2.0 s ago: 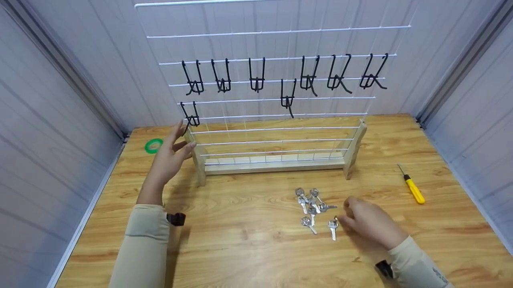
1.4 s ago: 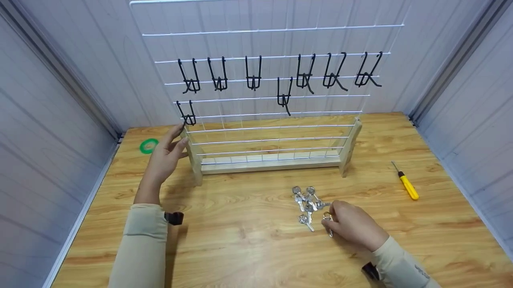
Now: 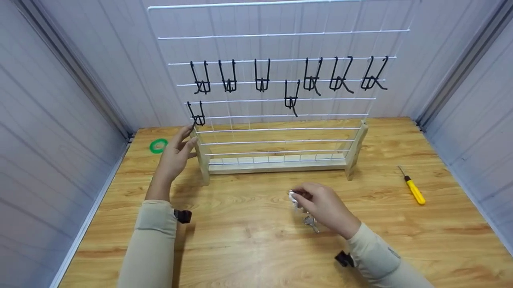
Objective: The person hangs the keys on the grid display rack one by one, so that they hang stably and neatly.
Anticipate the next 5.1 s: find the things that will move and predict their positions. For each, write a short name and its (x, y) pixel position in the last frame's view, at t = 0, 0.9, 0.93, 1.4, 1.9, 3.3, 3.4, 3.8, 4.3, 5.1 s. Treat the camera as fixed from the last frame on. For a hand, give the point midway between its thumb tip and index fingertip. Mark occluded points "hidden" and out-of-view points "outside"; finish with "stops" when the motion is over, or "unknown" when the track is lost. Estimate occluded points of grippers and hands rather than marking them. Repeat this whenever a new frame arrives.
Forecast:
silver key with ring: (293, 198) (204, 156) (202, 154) (193, 146) (201, 128) stops
right hand: (288, 194) (201, 148) (200, 147) (190, 136) (206, 136) (318, 184) (316, 187) (313, 191) stops

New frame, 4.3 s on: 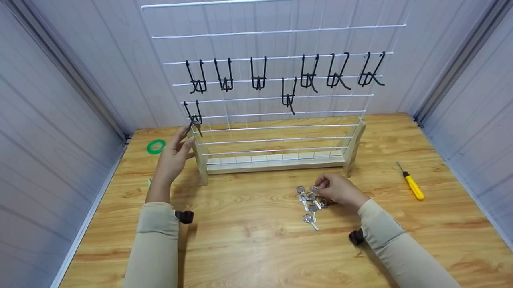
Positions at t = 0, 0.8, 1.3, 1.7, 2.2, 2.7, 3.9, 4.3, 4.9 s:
silver key with ring: (315, 192) (313, 190) (308, 186) (293, 183) (263, 178) (227, 148) (193, 106) (203, 100) (200, 99)
right hand: (315, 189) (312, 188) (306, 179) (295, 174) (265, 166) (229, 133) (188, 90) (195, 96) (250, 124)

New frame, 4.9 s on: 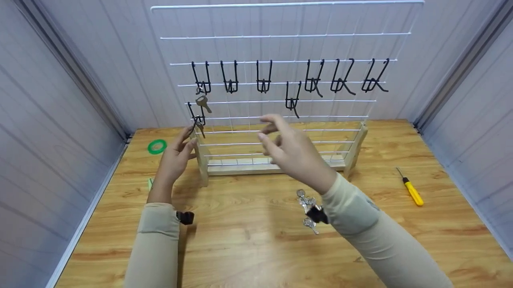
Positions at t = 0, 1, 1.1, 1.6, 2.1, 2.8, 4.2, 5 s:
silver key with ring: (327, 209) (327, 209) (326, 208) (325, 208) (325, 207) (326, 207) (310, 190) (254, 149)
right hand: (255, 127) (321, 198) (321, 202) (321, 206) (322, 205) (323, 205) (311, 182) (256, 136)

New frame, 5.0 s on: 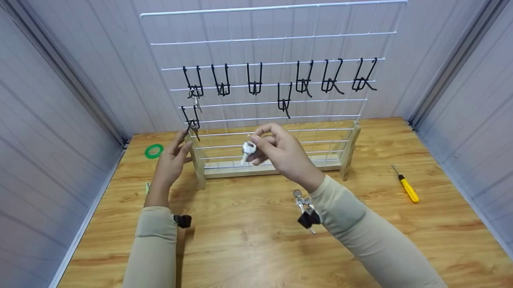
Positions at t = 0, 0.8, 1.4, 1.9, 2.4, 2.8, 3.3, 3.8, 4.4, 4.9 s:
silver key with ring: (248, 150) (217, 107) (223, 105) (223, 101) stops
right hand: (249, 137) (219, 95) (225, 97) (248, 118) (289, 140) (303, 171) (306, 197) stops

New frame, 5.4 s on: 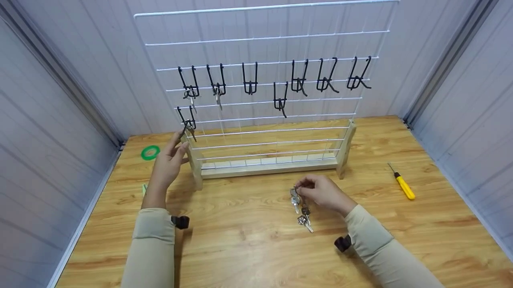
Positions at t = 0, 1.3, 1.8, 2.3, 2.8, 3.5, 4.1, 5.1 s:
silver key with ring: (300, 197) (255, 136) (251, 112) (250, 111) (251, 107) (251, 102) stops
right hand: (294, 188) (252, 124) (249, 99) (249, 99) (252, 97) (271, 119) (307, 157) (290, 190)

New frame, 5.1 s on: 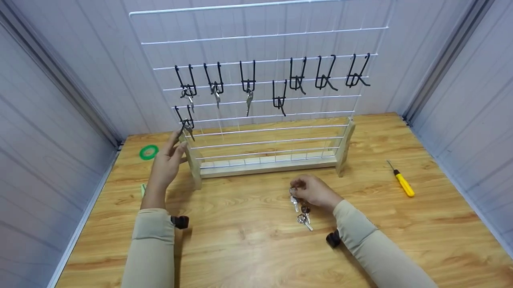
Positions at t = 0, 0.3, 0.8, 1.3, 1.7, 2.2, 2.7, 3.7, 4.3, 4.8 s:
silver key with ring: (293, 192) (293, 193) (292, 194) (291, 190) (292, 192) (294, 190) (284, 180) (290, 134) (287, 127) (286, 126)
right hand: (289, 189) (290, 190) (289, 191) (289, 190) (288, 191) (287, 184) (276, 170) (285, 121) (282, 112) (283, 112)

